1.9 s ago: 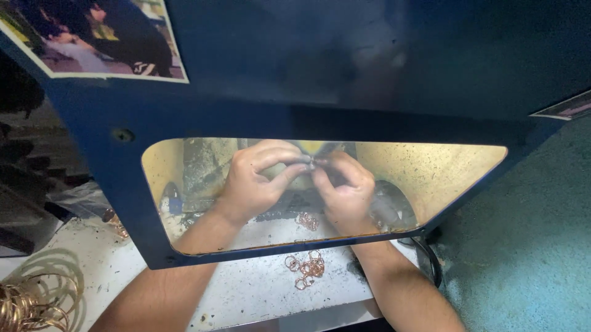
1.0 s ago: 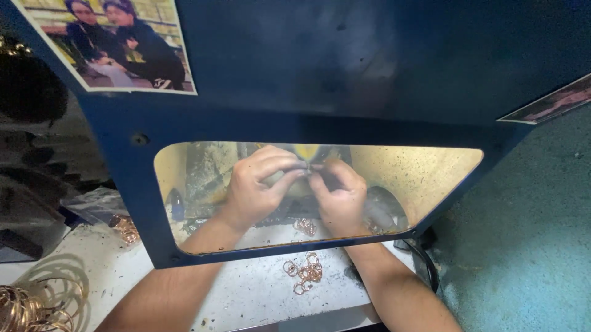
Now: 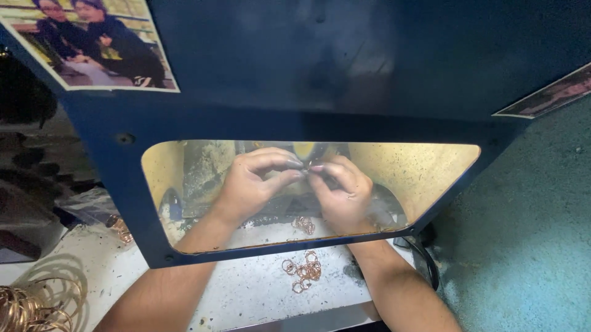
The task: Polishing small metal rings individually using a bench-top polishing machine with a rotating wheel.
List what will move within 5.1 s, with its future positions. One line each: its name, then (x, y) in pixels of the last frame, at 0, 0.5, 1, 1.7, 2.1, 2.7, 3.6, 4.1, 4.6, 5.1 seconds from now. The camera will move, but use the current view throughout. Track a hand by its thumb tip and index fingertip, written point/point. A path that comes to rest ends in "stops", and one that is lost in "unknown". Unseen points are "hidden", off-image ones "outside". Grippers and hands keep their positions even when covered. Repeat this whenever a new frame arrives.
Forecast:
left hand: (302, 171)/(302, 163) (304, 169)/(303, 170) (302, 167)/(303, 167) (300, 169)/(303, 168) (299, 166)/(301, 167) (300, 166)/(301, 168) (301, 169)/(302, 169) (299, 168)/(298, 161) (294, 163)/(294, 156) (296, 160)/(296, 154)
right hand: (309, 168)/(310, 169) (303, 166)/(308, 165) (303, 167)/(307, 165) (302, 169)/(307, 166) (302, 166)/(307, 164) (303, 165)/(306, 166) (304, 168)/(310, 167) (300, 170)/(303, 165) (295, 169)/(296, 170) (297, 161)/(294, 159)

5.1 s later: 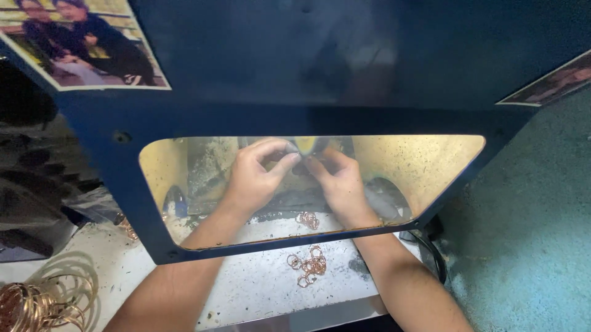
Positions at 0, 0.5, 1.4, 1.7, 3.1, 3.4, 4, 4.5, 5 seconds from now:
small rose-gold metal ring: (302, 156) (297, 162) (299, 162) (298, 151) (300, 155) (298, 165) (296, 166) (297, 166) (314, 214)
left hand: (298, 154)/(298, 149) (297, 161)/(294, 149) (296, 158)/(297, 150) (296, 150)/(295, 143) (298, 155)/(297, 145) (295, 161)/(296, 150) (290, 163)/(295, 160) (263, 147)/(272, 148) (273, 150)/(276, 142)
right hand: (299, 156)/(297, 154) (300, 161)/(302, 160) (298, 164)/(302, 160) (295, 155)/(297, 156) (299, 162)/(298, 160) (301, 166)/(303, 165) (299, 165)/(303, 164) (301, 167)/(306, 163) (317, 211)/(315, 209)

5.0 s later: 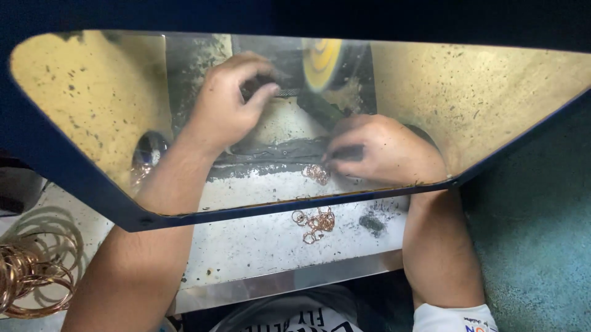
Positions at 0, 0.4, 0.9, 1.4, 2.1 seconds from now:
small rose-gold metal ring: hidden hidden hidden (304, 212) (309, 130)
left hand: (276, 89)/(280, 78) (264, 62)/(267, 69) (265, 72)/(267, 62) (270, 75)/(270, 63) (285, 89)/(284, 76)
right hand: (329, 165)/(326, 163) (309, 197)/(302, 189) (303, 229)/(312, 213) (300, 230)/(307, 212) (307, 134)/(310, 125)

